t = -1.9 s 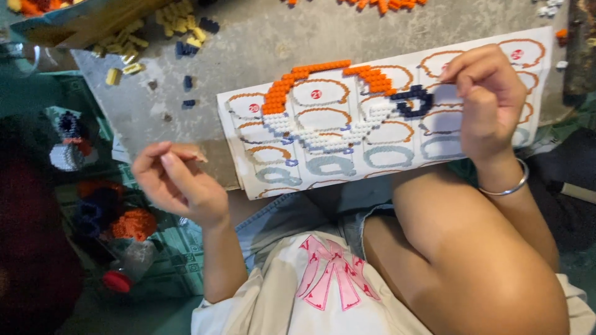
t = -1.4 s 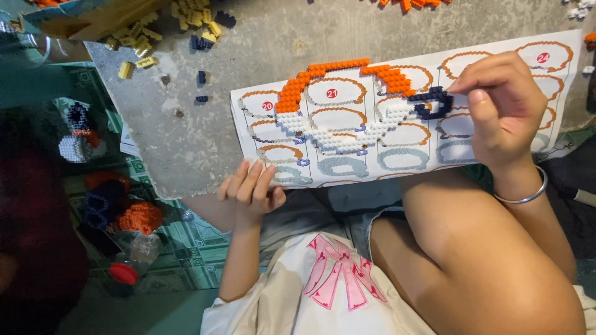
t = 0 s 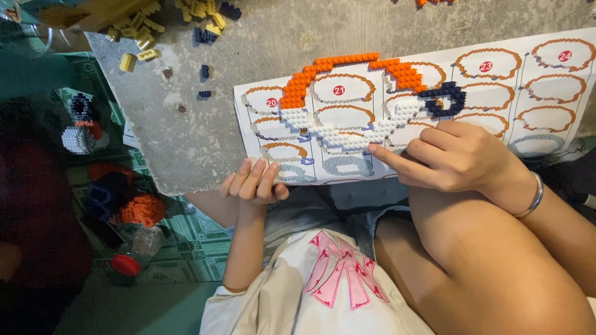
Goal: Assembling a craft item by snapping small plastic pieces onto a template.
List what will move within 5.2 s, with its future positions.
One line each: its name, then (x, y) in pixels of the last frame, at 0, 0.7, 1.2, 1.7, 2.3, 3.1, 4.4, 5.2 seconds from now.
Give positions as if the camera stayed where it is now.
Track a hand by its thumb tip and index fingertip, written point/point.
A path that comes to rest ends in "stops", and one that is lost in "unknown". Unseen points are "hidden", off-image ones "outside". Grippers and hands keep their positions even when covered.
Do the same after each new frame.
right hand: (393, 166)/(371, 147) (398, 164)/(379, 144) (399, 168)/(382, 143) (407, 159)/(386, 140) (406, 157)/(384, 141) (410, 153)/(386, 138) (411, 153)/(388, 137) (413, 152)/(384, 142)

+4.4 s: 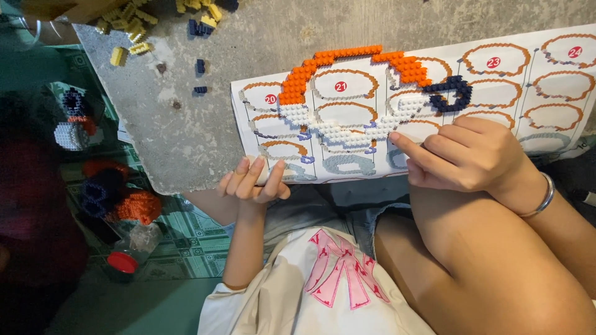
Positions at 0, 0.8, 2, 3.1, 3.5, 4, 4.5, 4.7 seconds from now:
right hand: (415, 152)/(391, 136) (416, 151)/(387, 141) (415, 156)/(393, 136) (416, 155)/(399, 131) (417, 154)/(399, 130) (417, 153)/(399, 131) (420, 152)/(404, 124) (423, 149)/(410, 123)

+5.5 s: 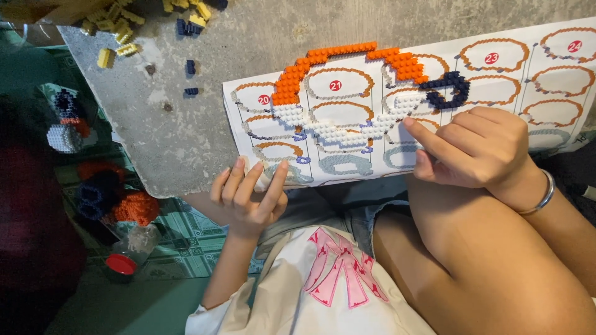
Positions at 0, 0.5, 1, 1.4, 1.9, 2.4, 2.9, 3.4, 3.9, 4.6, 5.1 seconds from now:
right hand: (420, 148)/(405, 123) (420, 148)/(405, 122) (418, 149)/(404, 123) (419, 149)/(404, 124) (419, 149)/(405, 123) (420, 147)/(408, 122) (427, 141)/(411, 118) (427, 140)/(412, 118) (430, 137)/(414, 116) (439, 134)/(417, 113) (438, 134)/(417, 112)

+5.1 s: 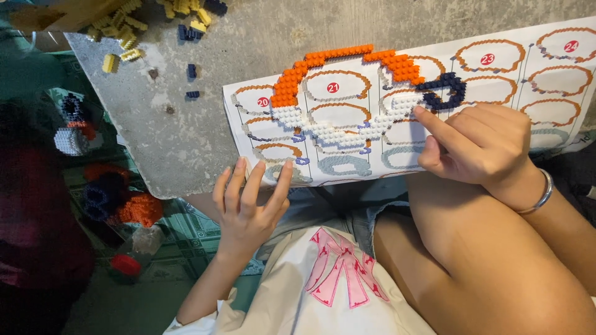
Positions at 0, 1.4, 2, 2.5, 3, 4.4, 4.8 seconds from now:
left hand: (281, 187)/(290, 167) (287, 198)/(292, 163) outside (244, 316)/(249, 317) (207, 205)/(213, 184) (181, 154)/(185, 137) (182, 155)/(188, 140)
right hand: (436, 134)/(415, 112) (447, 124)/(424, 106) (450, 121)/(427, 103) (450, 120)/(426, 103) (440, 95)/(442, 64) (435, 100)/(443, 67) (435, 101)/(439, 66)

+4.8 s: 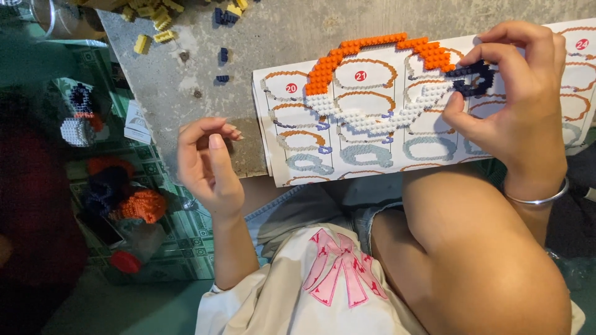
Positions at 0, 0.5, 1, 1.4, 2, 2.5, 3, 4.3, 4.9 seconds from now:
left hand: (214, 138)/(221, 124) (221, 153)/(232, 141) (259, 173)/(262, 160) (285, 181)/(281, 155) (287, 186)/(282, 158) (286, 187)/(282, 159) (285, 188)/(280, 154) stops
right hand: (460, 93)/(467, 59) (460, 93)/(468, 61) (458, 91)/(466, 60) (454, 96)/(464, 64) (402, 140)/(403, 138) (379, 134)/(388, 137) (382, 143)/(369, 134) (379, 148)/(348, 123) (376, 147)/(351, 123)

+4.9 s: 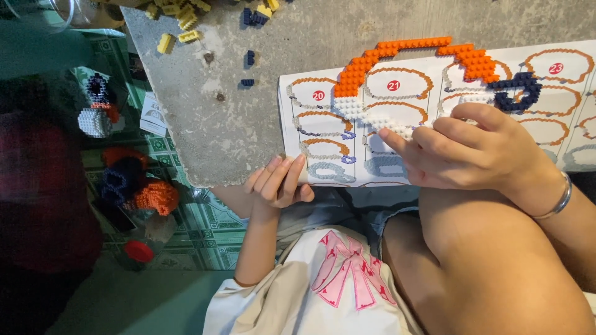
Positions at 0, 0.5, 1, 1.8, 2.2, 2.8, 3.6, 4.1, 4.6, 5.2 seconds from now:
right hand: (406, 161)/(381, 135) (398, 166)/(384, 145) (411, 157)/(405, 152) (407, 149)/(405, 155) (402, 146)/(413, 156) (398, 140)/(418, 158) (399, 143)/(397, 140) (405, 149)/(389, 139) (409, 148)/(386, 135) (412, 142)/(383, 131)

